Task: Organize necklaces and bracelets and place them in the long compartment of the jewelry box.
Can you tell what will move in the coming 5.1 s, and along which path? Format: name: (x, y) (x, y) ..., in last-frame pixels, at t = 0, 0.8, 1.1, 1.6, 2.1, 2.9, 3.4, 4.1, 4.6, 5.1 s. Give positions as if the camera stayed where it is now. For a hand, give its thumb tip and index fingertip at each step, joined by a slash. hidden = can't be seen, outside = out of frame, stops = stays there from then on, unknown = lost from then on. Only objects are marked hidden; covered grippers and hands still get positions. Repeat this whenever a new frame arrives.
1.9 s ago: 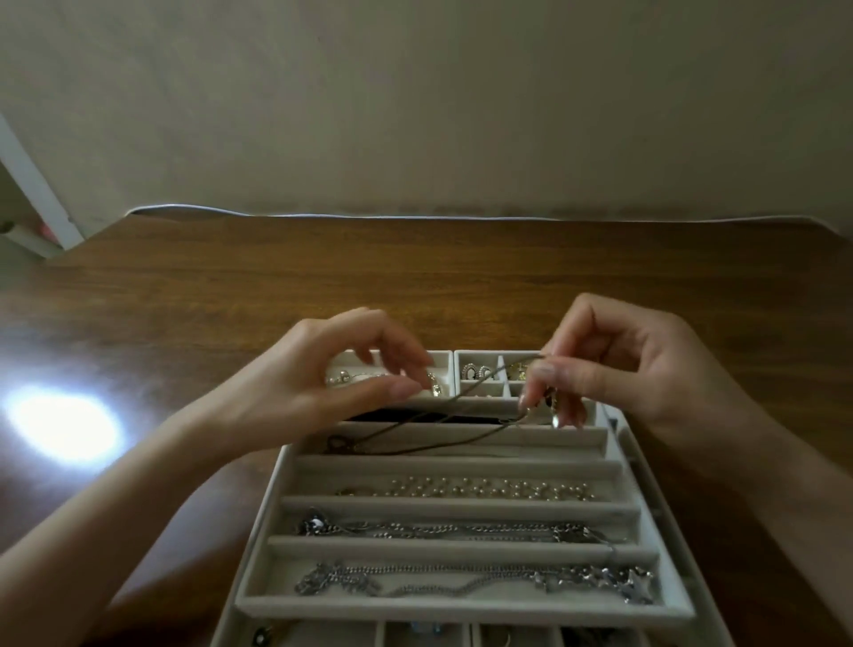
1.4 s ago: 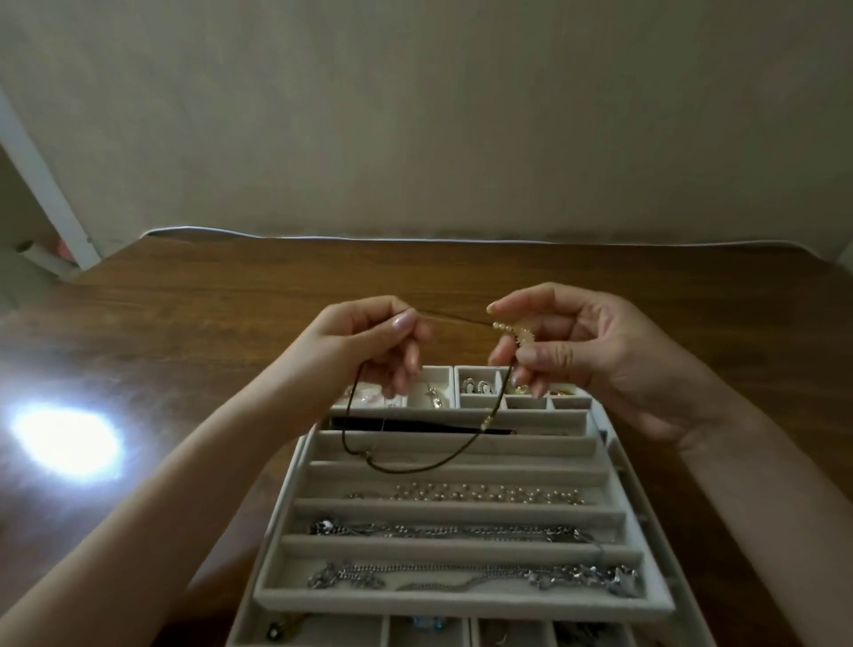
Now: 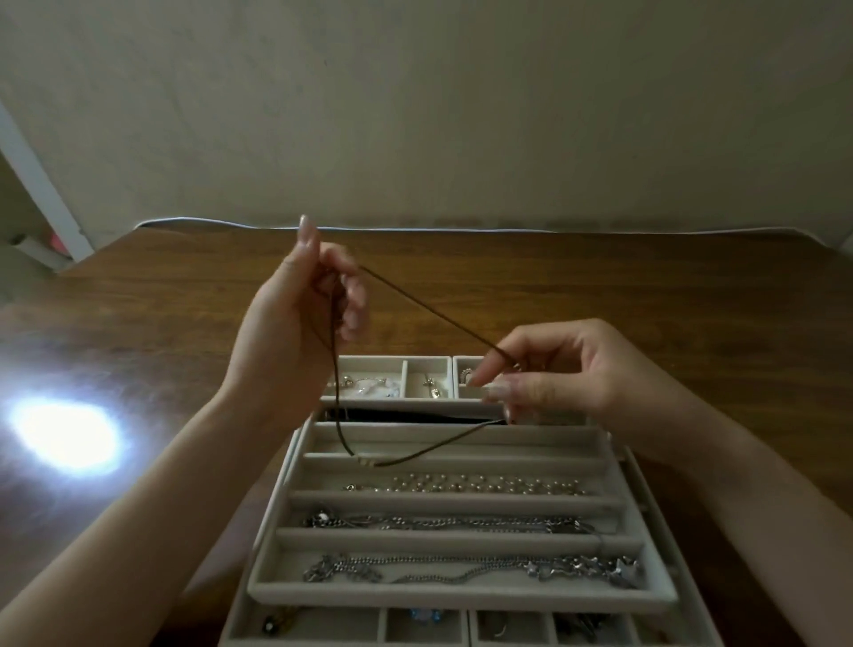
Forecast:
brown cord necklace with gold pendant: (416, 374) (465, 374) (475, 405) (475, 394) (484, 395) (484, 330) (486, 315) (475, 362) (475, 432) (466, 451)
left hand: (321, 231)/(352, 271) (404, 317)/(396, 361) (436, 366)/(436, 358) (486, 353)/(487, 372) (503, 356)/(490, 384) (465, 333)/(465, 385) (409, 327)/(399, 375) (371, 341)/(399, 319) (373, 441)/(366, 436) (367, 423)/(362, 422)
right hand: (485, 394)/(476, 390) (567, 364)/(542, 331) (546, 362)/(541, 341) (512, 368)/(506, 331) (506, 358)/(498, 353) (565, 311)/(552, 304) (608, 291)/(599, 280) (607, 404)/(596, 403) (604, 422)/(596, 418) (609, 415)/(590, 413)

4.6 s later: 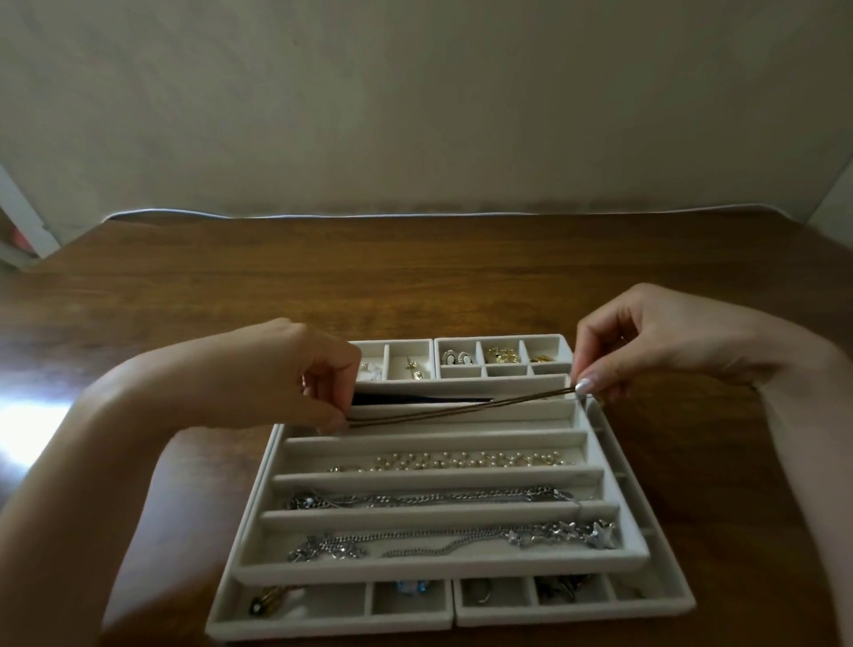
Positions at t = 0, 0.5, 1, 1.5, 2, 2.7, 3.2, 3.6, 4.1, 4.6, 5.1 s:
brown cord necklace with gold pendant: (456, 410) (447, 429) (447, 428) stops
pearl and gold necklace: (450, 460) (450, 460) (450, 460) (450, 460) (450, 460) (450, 460) (450, 460) (450, 460) (450, 460) (443, 460) (465, 420)
left hand: (356, 424)/(348, 419) (348, 407)/(343, 404) (358, 427)/(355, 421) (363, 406)/(361, 398) (347, 380)/(348, 372) (335, 393)/(337, 394) (332, 390)/(330, 396) (349, 378)/(349, 378) (411, 397)/(399, 393) (408, 434)/(409, 422) (470, 439)/(470, 413)
right hand: (581, 394)/(574, 391) (585, 387)/(568, 386) (528, 413)/(526, 403) (516, 430)/(512, 401) (534, 405)/(527, 392) (559, 392)/(522, 394) (533, 406)/(527, 400) (554, 409)/(547, 414) (515, 432)/(504, 432) (503, 476)/(494, 475) (480, 383)/(481, 374)

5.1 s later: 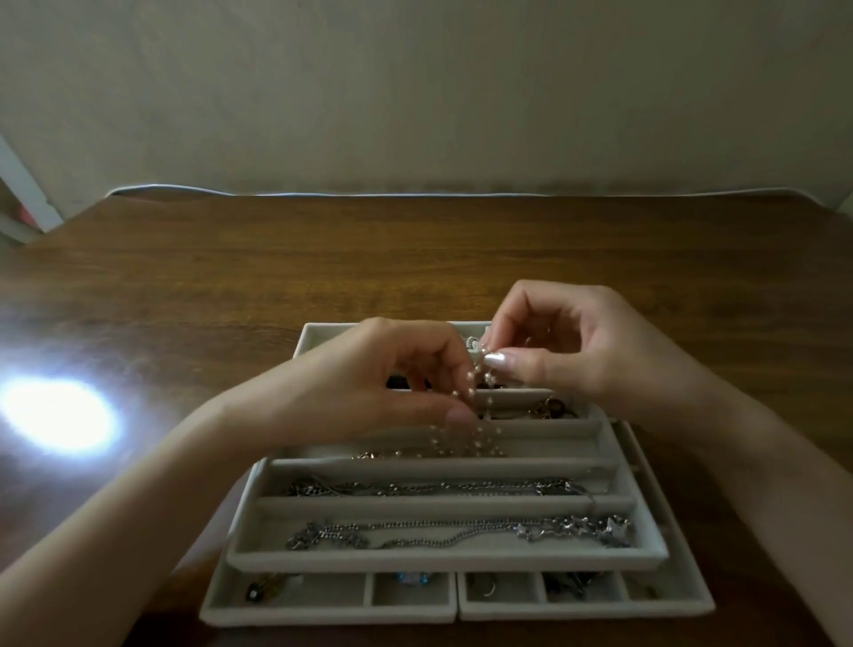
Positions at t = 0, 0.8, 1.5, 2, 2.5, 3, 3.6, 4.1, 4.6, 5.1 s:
pearl and gold necklace: (473, 407) (464, 402) (456, 403) (483, 366) (477, 339) (459, 370) (445, 400) (445, 441) (444, 448) (444, 454)
left hand: (478, 427)/(478, 400) (429, 345)/(431, 312) (440, 317)/(452, 289) (472, 377)/(506, 351) (411, 315)/(397, 319) (363, 363)/(364, 344) (350, 405)/(341, 389) (327, 421)/(322, 403) (336, 433)/(332, 412) (429, 388)/(415, 380)
right hand: (490, 369)/(491, 360) (537, 365)/(522, 369) (476, 359)/(470, 368) (524, 287)/(532, 308) (599, 316)/(580, 327) (609, 352)/(581, 335) (586, 407)/(578, 401) (560, 443)/(565, 438) (559, 458)/(571, 443) (550, 490)/(546, 484)

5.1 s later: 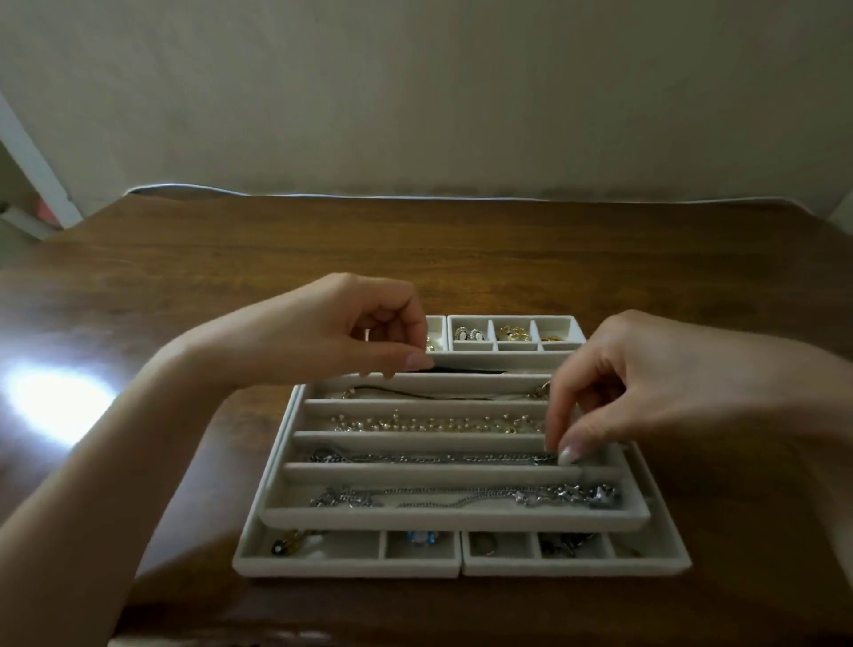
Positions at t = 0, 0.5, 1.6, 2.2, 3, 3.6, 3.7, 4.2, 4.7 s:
layered silver chain necklace with ring pendant: (437, 458) (437, 458) (448, 408) (445, 378) (460, 364) (466, 360) (464, 358) (452, 374) (469, 371)
left hand: (440, 365)/(426, 361) (368, 393)/(364, 388) (491, 359)/(500, 367) (481, 310)/(494, 324) (474, 299)/(488, 313) (500, 313)/(488, 308) (480, 304)/(472, 300) (501, 340)/(489, 336) (491, 324)/(497, 330)
right hand: (546, 459)/(542, 454) (535, 488)/(548, 476) (552, 399)/(536, 381) (511, 410)/(507, 378) (484, 329)/(486, 341) (482, 316)/(475, 315) (491, 318)/(484, 318) (510, 309)/(500, 295) (517, 319)/(498, 278)

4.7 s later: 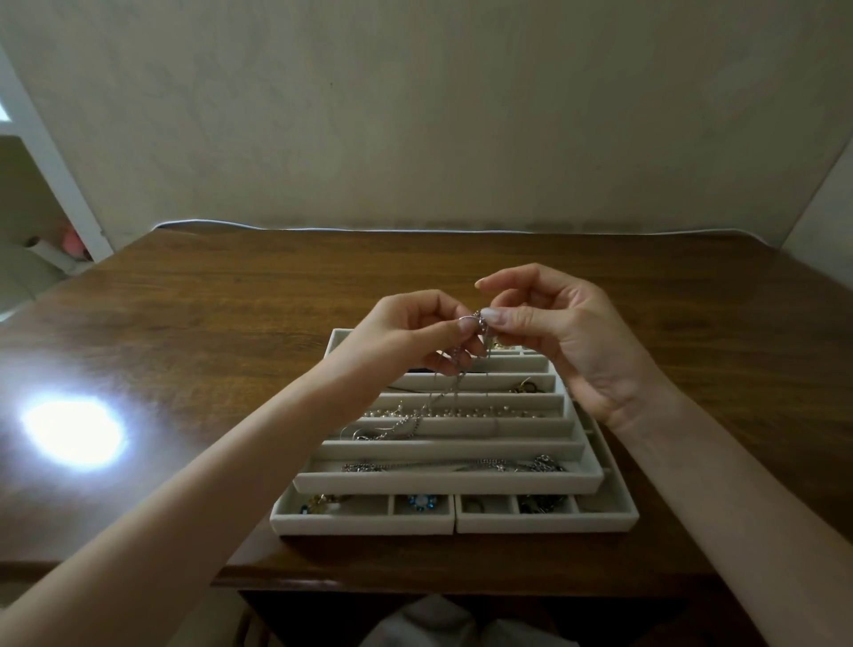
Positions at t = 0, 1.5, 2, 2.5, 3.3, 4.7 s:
layered silver chain necklace with ring pendant: (458, 365) (464, 363) (467, 366) (453, 352) (532, 375) (524, 359)
left hand: (475, 327)/(480, 333) (481, 320)/(482, 329) (477, 318)/(479, 311) (426, 288)/(444, 237) (442, 352)/(449, 350) (504, 327)/(505, 333)
right hand: (492, 320)/(478, 291) (489, 311)/(492, 286) (484, 310)/(475, 295) (473, 364)/(462, 366) (534, 325)/(499, 325) (538, 329)/(514, 311)

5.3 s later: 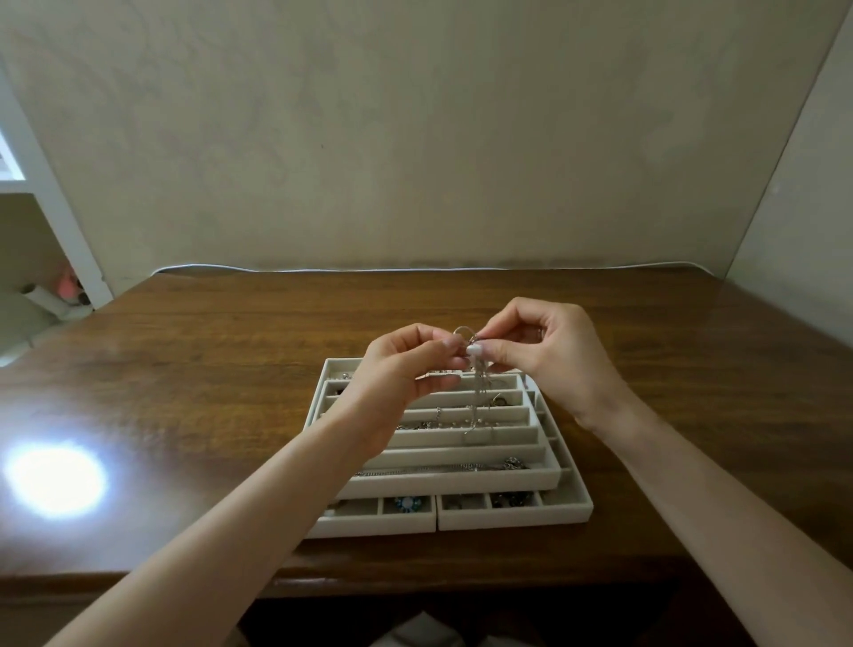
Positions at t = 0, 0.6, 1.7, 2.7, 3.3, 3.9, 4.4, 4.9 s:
layered silver chain necklace with ring pendant: (477, 374) (469, 375) (450, 328) (446, 361) (463, 307) (461, 290) (463, 312) (454, 329)
left hand: (459, 341)/(461, 345) (489, 336)/(484, 332) (399, 310)/(387, 301) (451, 311)/(453, 334) (365, 278)/(360, 287) (362, 288)/(365, 250) (363, 315)/(373, 296) (345, 347)/(343, 345)
right hand: (471, 349)/(476, 339) (467, 319)/(474, 328) (517, 302)/(530, 327) (458, 330)/(432, 309) (569, 252)/(555, 276) (563, 267)/(544, 275) (545, 280)/(538, 290) (567, 296)/(558, 295)

